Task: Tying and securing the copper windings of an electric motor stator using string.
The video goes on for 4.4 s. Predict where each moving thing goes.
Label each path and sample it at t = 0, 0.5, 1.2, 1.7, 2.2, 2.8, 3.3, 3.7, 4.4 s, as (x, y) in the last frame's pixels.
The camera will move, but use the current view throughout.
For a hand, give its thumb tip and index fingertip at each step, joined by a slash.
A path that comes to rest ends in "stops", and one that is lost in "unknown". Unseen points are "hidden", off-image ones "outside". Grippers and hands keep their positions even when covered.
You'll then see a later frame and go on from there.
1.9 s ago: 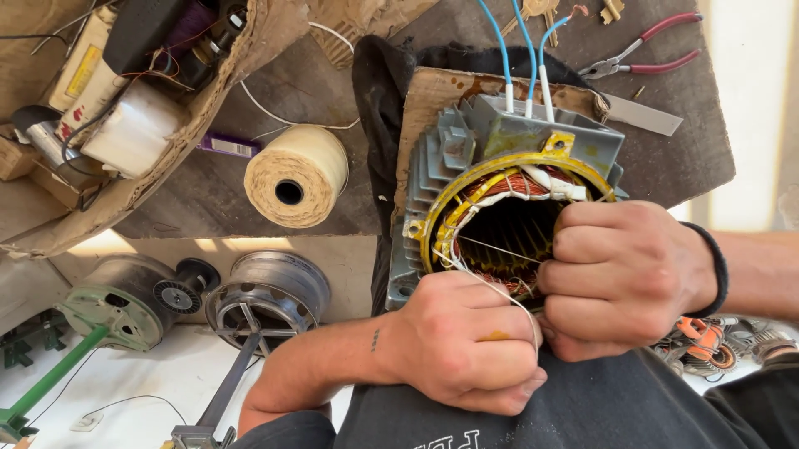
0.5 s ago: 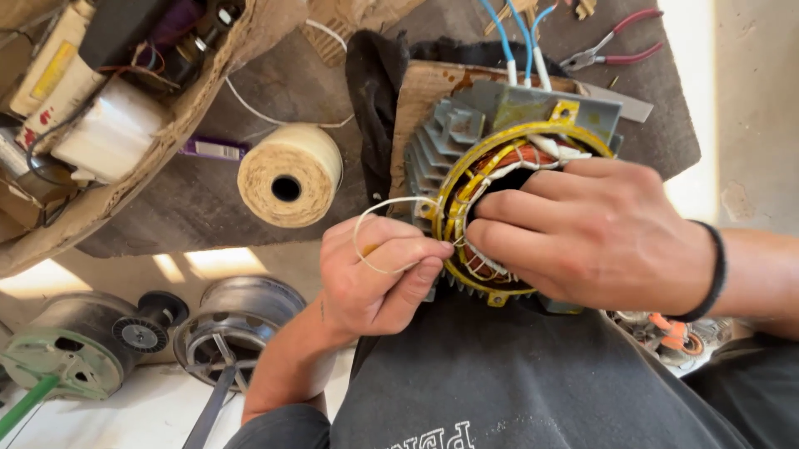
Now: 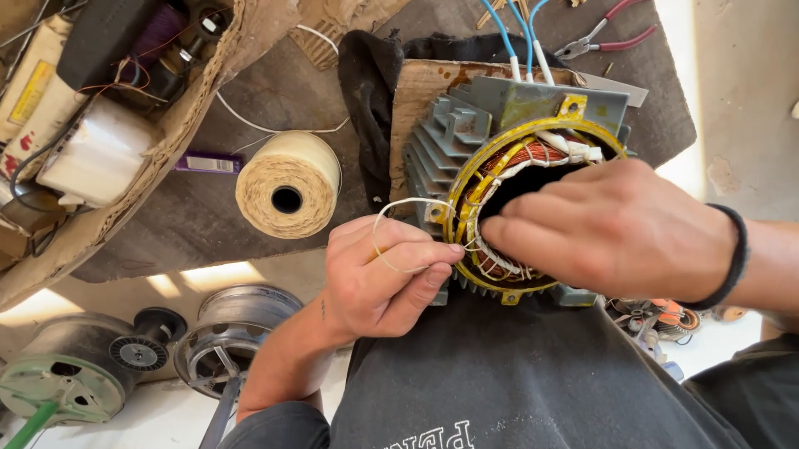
white lacing string: (393, 205) (434, 245) (517, 272) (540, 265) (542, 295) (536, 245) (551, 245) (502, 282) (509, 287)
grey electric motor stator with copper windings: (522, 197) (522, 194) (522, 194) (522, 194) (520, 194) (520, 208) (504, 194) (506, 189) (518, 189)
left hand: (442, 263)/(458, 252) (446, 266)/(459, 253) (434, 246)/(445, 251) (457, 253)/(458, 253) (547, 286)/(548, 229) (550, 369)/(521, 370) (576, 353)/(544, 340) (549, 381)/(504, 364) (557, 389)/(494, 373)
right hand: (513, 232)/(502, 235) (524, 260)/(497, 230) (639, 343)/(622, 307) (682, 306)/(617, 298) (638, 347)/(604, 324) (522, 307)/(484, 272) (571, 306)/(556, 284) (545, 305)/(569, 279) (538, 298)/(589, 272)

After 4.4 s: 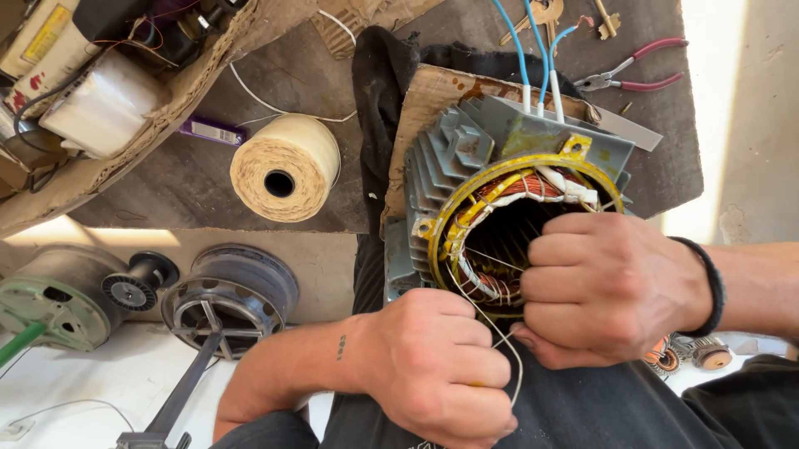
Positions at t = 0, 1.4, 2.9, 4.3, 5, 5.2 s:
white lacing string: (487, 318) (405, 306) (474, 316) (531, 366) outside (485, 445)
left hand: (512, 429)/(455, 399) (443, 294)/(453, 278) (438, 285)/(431, 288) (533, 312)/(538, 320) (519, 419)/(495, 420) (508, 393)/(508, 420)
right hand: (512, 336)/(568, 319) (499, 275)/(473, 260) (522, 364)/(539, 349) outside/(587, 429) (542, 351)/(537, 317) (536, 355)/(556, 322)

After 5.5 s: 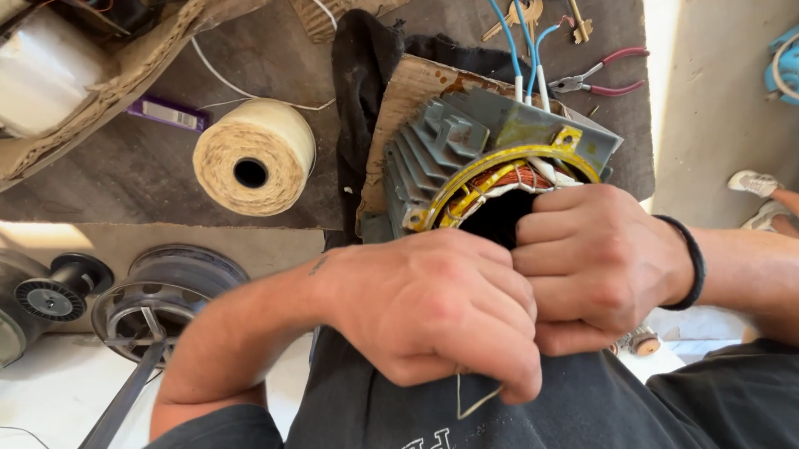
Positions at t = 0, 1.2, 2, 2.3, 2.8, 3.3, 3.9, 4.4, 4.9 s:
white lacing string: (462, 405) (465, 370) (460, 373) (452, 348) (452, 345) (434, 341) (471, 323) (480, 320) (496, 321)
grey electric motor stator with copper windings: (499, 200) (517, 223) (494, 225) (494, 221) (494, 224) (491, 220) (491, 220) (494, 212) (499, 216)
left hand: (502, 353)/(510, 394) (470, 297)/(465, 278) (449, 337)/(459, 317) (420, 332)/(435, 310) (421, 331)/(432, 312) (419, 331)/(429, 313) (418, 325)/(420, 311) (420, 326)/(422, 312) (437, 317)/(431, 310)
right hand: (530, 340)/(562, 298) (536, 398)/(497, 361) (468, 272)/(473, 270) (467, 265)/(470, 263) (457, 303)/(496, 288) (479, 298)/(515, 286) (513, 308)/(460, 285) (470, 267)/(504, 263) (570, 370)/(505, 341)

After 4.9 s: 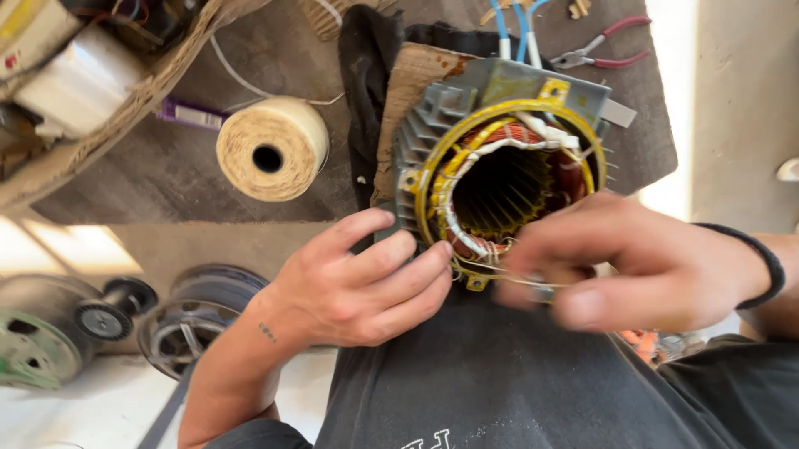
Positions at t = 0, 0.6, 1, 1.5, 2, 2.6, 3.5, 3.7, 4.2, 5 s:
white lacing string: (499, 274) (564, 255) (548, 302) (526, 306) (511, 256) (514, 272) (494, 340) (529, 339) (477, 315) (471, 298)
grey electric motor stator with copper windings: (499, 178) (514, 177) (514, 180) (505, 164) (497, 169) (506, 166) (517, 176) (511, 180) (486, 173) (490, 169)
left hand: (444, 279)/(440, 277) (455, 288)/(451, 283) (503, 290)/(506, 235) (495, 304)/(438, 298) (532, 294)/(464, 286) (536, 302)/(466, 286) (501, 265)/(467, 251) (487, 261)/(465, 258) (467, 263)/(453, 261) (466, 258)/(445, 266)
right hand: (570, 305)/(514, 301) (610, 324)/(514, 300) (569, 390)/(509, 386) (632, 362)/(522, 348) (481, 267)/(474, 227) (517, 276)/(508, 280) outside/(538, 422) (604, 412)/(641, 421) (488, 260)/(489, 239) (475, 236)/(519, 247)

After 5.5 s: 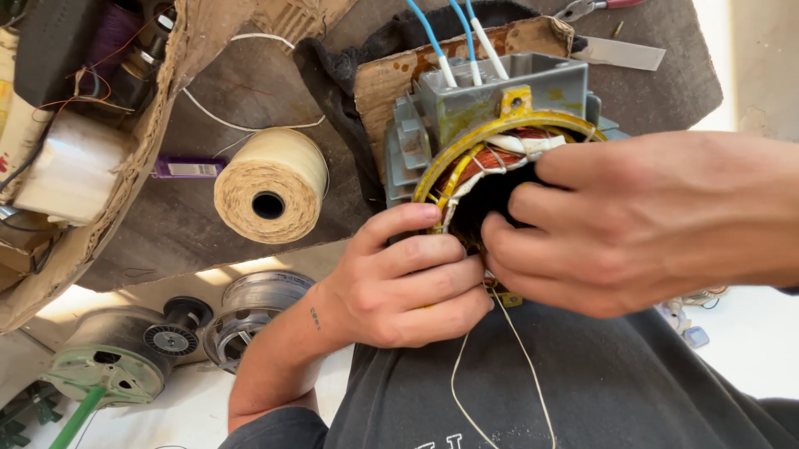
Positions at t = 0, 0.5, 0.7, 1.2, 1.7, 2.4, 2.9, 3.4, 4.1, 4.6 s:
white lacing string: (506, 324) (524, 354) (533, 355) (525, 357) (524, 287) (548, 289) (577, 344) (594, 309) (603, 339) (534, 343)
grey electric motor stator with copper windings: (499, 185) (506, 197) (511, 202) (515, 207) (515, 203) (527, 202) (547, 217) (573, 201) (555, 192) (524, 193)
left hand: (484, 286)/(478, 297) (507, 311)/(478, 305) (506, 315)/(483, 304) (507, 319)/(483, 305) (507, 315)/(483, 305) (507, 311)/(477, 304) (569, 295)/(532, 260) (591, 334)/(544, 302) (602, 316)/(568, 287) (515, 283)/(503, 279)
right hand: (518, 248)/(551, 243) (503, 232)/(554, 234) (545, 226)/(594, 209) (531, 258)/(556, 216) (601, 327)/(543, 305) (593, 349)/(646, 326) (592, 320)/(540, 296) (668, 387)/(576, 368) (705, 402)/(598, 379) (572, 445)/(548, 413)

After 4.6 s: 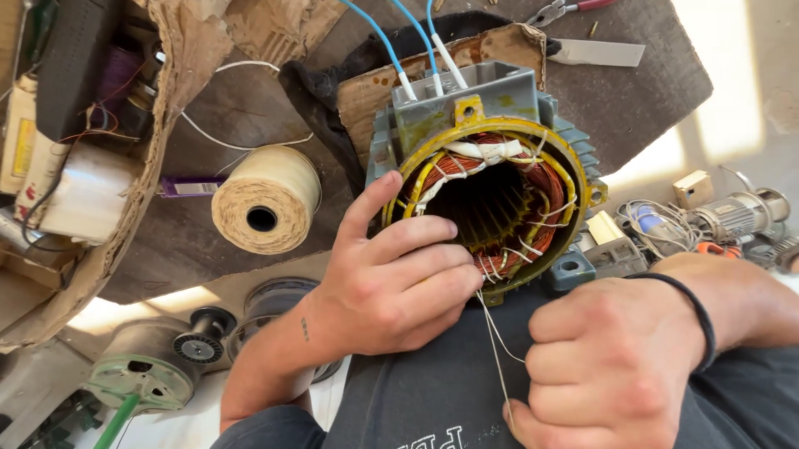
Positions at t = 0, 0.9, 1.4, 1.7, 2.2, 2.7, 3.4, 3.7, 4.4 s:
white lacing string: (494, 339) (501, 354) (505, 343) (508, 337) (486, 336) (492, 354) (454, 285) (542, 340) (550, 328)
grey electric motor stator with copper windings: (481, 193) (460, 186) (463, 178) (465, 178) (461, 173) (465, 189) (480, 195) (476, 197) (486, 202)
left hand: (473, 281)/(467, 278) (456, 281)/(464, 282) (452, 293)/(473, 274) (455, 296)/(471, 274) (455, 310)/(453, 289) (458, 315)/(462, 284) (476, 314)/(455, 303) (481, 302)/(471, 289) (481, 303)/(474, 291)
right hand: (527, 438)/(511, 408) (498, 253)/(530, 263) (485, 237)/(528, 248) (491, 243)/(527, 250) (484, 268)/(508, 256) (495, 267)/(511, 230) (463, 326)/(431, 277) (622, 374)/(526, 305) (602, 400)/(598, 384)

